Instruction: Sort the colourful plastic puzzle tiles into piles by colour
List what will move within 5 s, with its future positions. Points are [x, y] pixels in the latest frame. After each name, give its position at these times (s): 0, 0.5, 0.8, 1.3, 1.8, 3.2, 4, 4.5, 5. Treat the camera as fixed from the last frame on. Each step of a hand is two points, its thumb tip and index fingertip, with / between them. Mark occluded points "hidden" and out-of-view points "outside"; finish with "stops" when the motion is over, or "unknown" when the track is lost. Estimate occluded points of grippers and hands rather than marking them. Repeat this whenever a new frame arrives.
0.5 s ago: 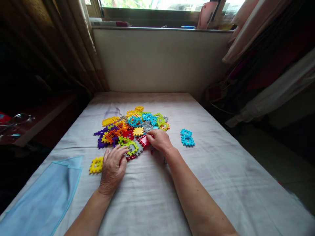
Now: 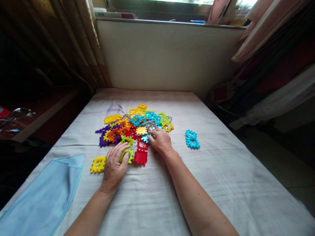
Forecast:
blue four-pane tile: [155, 118] [155, 118] [155, 118] [155, 118] [160, 123] [189, 134] hidden hidden hidden
solid blue square tile: [146, 138] [147, 133] [144, 132] [145, 132] [150, 138] [149, 138] [187, 130] [188, 132] [188, 132]
left hand: [127, 153]/[130, 148] [128, 153]/[131, 148] [128, 153]/[131, 148] [128, 154]/[131, 149] [128, 154]/[131, 149] [128, 154]/[132, 150] [129, 154]/[132, 150] [129, 154]/[132, 150] [133, 156]/[133, 146]
right hand: [149, 136]/[148, 134] [141, 134]/[145, 130] [140, 135]/[142, 130] [142, 135]/[144, 129] [160, 127]/[162, 120] [151, 143]/[152, 137] [191, 127]/[190, 126] [197, 126]/[197, 120] [150, 133]/[150, 125]

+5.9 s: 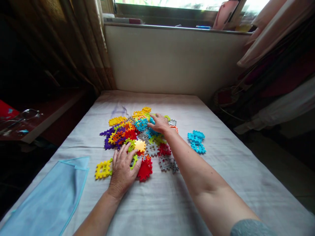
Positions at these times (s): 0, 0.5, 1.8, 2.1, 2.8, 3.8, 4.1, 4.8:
blue cut-out tile: [151, 123] [156, 132] [194, 139] [195, 141] [195, 141] hidden hidden hidden
blue square window tile: hidden hidden [156, 141] [156, 141] [155, 146] [180, 136] [200, 138] [200, 139]
left hand: [139, 160]/[138, 151] [140, 160]/[138, 151] [141, 161]/[140, 153] [141, 161]/[139, 153] [142, 164]/[144, 153] [144, 165]/[145, 157] stops
right hand: [148, 124]/[150, 115] [158, 137]/[155, 134] [193, 137]/[193, 134] [171, 137]/[169, 131] [157, 153]/[156, 156] [185, 134]/[183, 133] [211, 138]/[207, 137] [173, 135]/[170, 132]

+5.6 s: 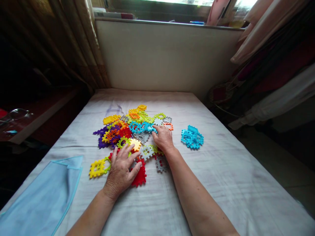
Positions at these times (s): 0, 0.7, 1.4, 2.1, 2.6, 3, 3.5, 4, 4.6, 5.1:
blue triangular tile: [151, 128] [163, 126] [185, 126] [186, 129] hidden hidden hidden hidden hidden hidden
solid blue tile: [159, 130] [159, 130] [159, 130] [158, 132] [169, 131] [158, 135] [152, 136] [188, 137] [193, 136] [193, 136]
small solid blue tile: hidden hidden hidden hidden [162, 129] [148, 135] [143, 140] [149, 135] stops
right hand: [153, 132]/[152, 127] [169, 127]/[166, 126] [183, 125]/[181, 124] [158, 136]/[159, 132] [172, 134]/[173, 129] [162, 137]/[163, 135] [152, 137]/[154, 137] [193, 132]/[194, 129] [154, 137]/[152, 132] [149, 140]/[148, 136]

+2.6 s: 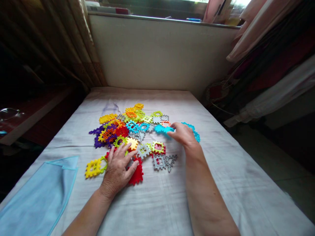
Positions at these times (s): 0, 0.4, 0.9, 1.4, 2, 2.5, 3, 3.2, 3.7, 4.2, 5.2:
solid blue tile: [166, 130] [155, 134] [149, 135] [185, 135] [189, 134] [189, 134] hidden hidden hidden hidden hidden
small solid blue tile: [159, 128] [145, 134] [140, 139] [146, 134] [146, 134] [146, 134] [177, 128] [176, 130] [176, 132] stops
blue openwork tile: hidden hidden hidden [131, 125] [131, 125] [131, 125] [131, 125] [131, 125] [131, 125] [130, 125] [183, 127]
right hand: [170, 133]/[170, 128] [160, 136]/[160, 133] [149, 136]/[151, 135] [190, 130]/[191, 128] [151, 136]/[149, 130] [147, 138]/[146, 135] [179, 132]/[178, 129] [180, 134]/[178, 132] [157, 131]/[156, 127] [131, 131]/[134, 127] [182, 130]/[184, 126]

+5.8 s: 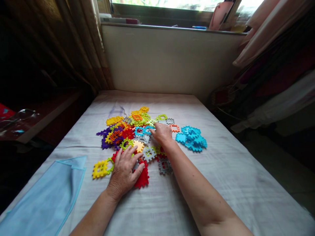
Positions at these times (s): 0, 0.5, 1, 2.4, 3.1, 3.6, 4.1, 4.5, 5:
small solid blue tile: [181, 138] [181, 138] [181, 138] [181, 138] [181, 138] [180, 138] [186, 128] [187, 116] [188, 113]
blue round-hole tile: [149, 130] [156, 127] [193, 135] [193, 134] hidden hidden hidden hidden hidden
blue square frame tile: [139, 132] [139, 132] [139, 132] [139, 132] [192, 135] hidden hidden hidden hidden
right hand: [152, 130]/[154, 128] [162, 128]/[160, 128] [200, 132]/[199, 131] [141, 131]/[142, 130] [197, 132]/[196, 133] [178, 142]/[179, 133] [186, 131]/[186, 127] [187, 117]/[188, 115] [189, 114]/[190, 110]

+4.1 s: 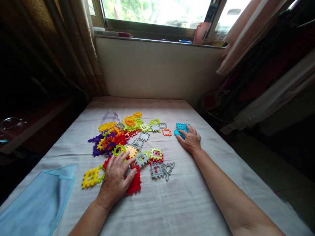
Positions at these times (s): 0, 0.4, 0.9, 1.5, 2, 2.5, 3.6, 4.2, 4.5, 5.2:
small solid blue tile: [178, 132] [179, 121] [179, 118] hidden hidden hidden hidden hidden hidden hidden
solid red square tile: [134, 184] [134, 184] [134, 184] [134, 184] [134, 184] [134, 184] hidden [145, 176] [172, 149] [178, 153]
yellow square window tile: [91, 178] [91, 178] [91, 178] [107, 169] [118, 163] [118, 168] hidden hidden hidden hidden
small solid yellow tile: [131, 152] [131, 152] [131, 152] [131, 152] [131, 152] [137, 145] hidden hidden hidden hidden
left hand: [133, 169]/[135, 160] [132, 170]/[135, 160] [129, 167]/[133, 158] [111, 168]/[106, 159] [122, 159]/[115, 149] [130, 145]/[125, 138] [133, 189]/[129, 168] [133, 180]/[136, 166] [135, 183]/[138, 174] [134, 184]/[138, 179]
right hand: [178, 135]/[178, 131] [178, 122]/[180, 120] [180, 118]/[181, 115] [163, 159]/[163, 150] [156, 162]/[155, 154] [155, 163]/[152, 157] [156, 159]/[155, 149] [150, 169]/[148, 166] [178, 150]/[175, 147] [164, 160]/[166, 158]

